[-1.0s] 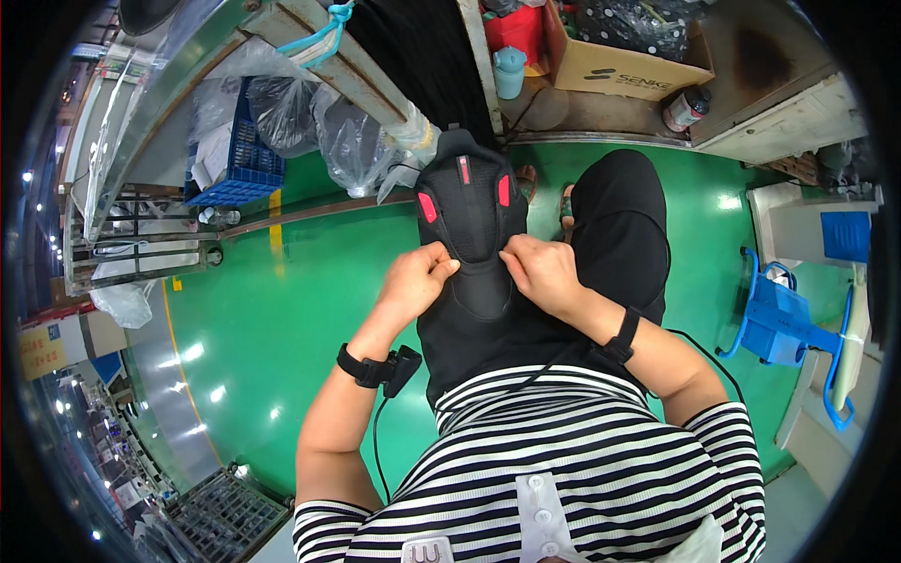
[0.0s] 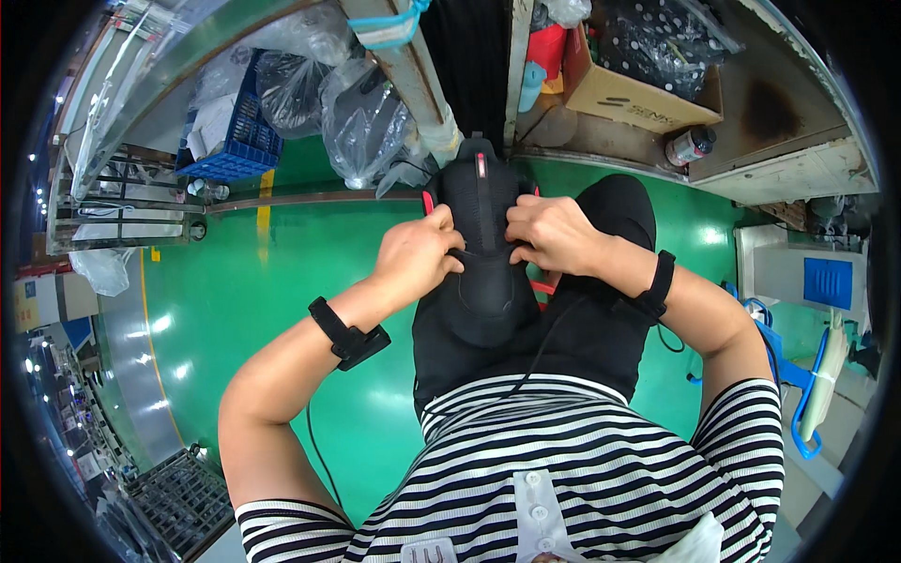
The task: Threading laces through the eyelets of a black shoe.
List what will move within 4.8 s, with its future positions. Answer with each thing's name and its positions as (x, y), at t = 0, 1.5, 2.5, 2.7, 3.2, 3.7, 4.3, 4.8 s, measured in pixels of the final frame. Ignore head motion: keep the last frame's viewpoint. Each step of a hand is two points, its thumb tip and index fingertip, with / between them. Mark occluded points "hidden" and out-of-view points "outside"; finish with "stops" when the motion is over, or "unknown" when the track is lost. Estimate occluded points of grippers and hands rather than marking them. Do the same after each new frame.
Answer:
black shoe upper with red patches: (481, 236) (489, 234) (474, 225) (471, 219) (468, 217) (474, 209) (476, 232) (481, 237)
black shoelace: (486, 255) (497, 249) (449, 247) (443, 250) (449, 249) (454, 237) (444, 274) (471, 272)
left hand: (457, 271)/(458, 252) (471, 258)/(463, 250) (442, 245)/(435, 249) (432, 252)/(424, 252) (441, 249)/(427, 250) (447, 226)/(448, 231) (423, 298)/(418, 291) (488, 368)/(498, 326)
right hand: (518, 262)/(518, 245) (517, 218)/(519, 221) (461, 244)/(457, 237) (454, 250)/(450, 244) (459, 248)/(453, 244) (464, 244)/(461, 239) (463, 277)/(465, 287) unknown

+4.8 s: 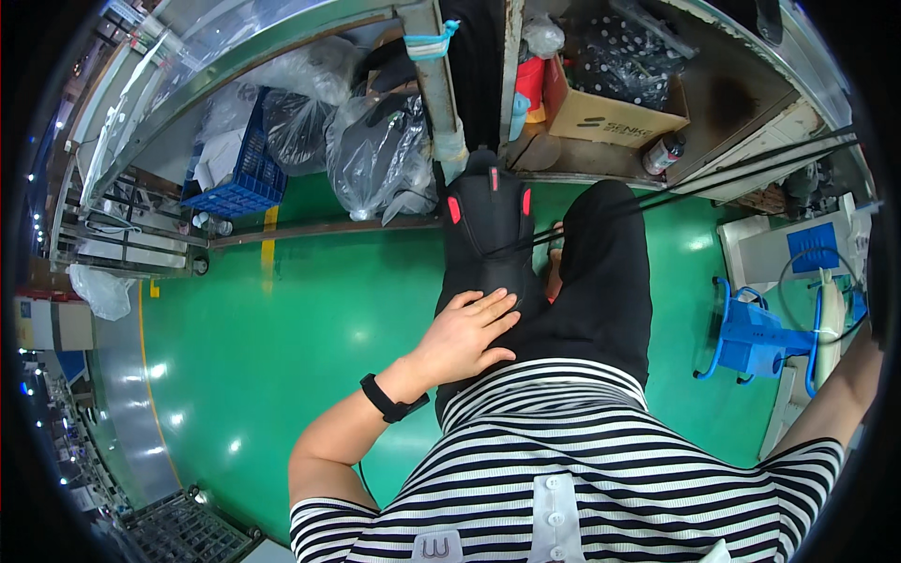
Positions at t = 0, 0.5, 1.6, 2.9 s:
black shoelace: (487, 258) (531, 236) (442, 257) (436, 249)
left hand: (508, 355)/(514, 314) (399, 224)/(406, 216) (308, 213)/(316, 209) (264, 190)/(269, 182)

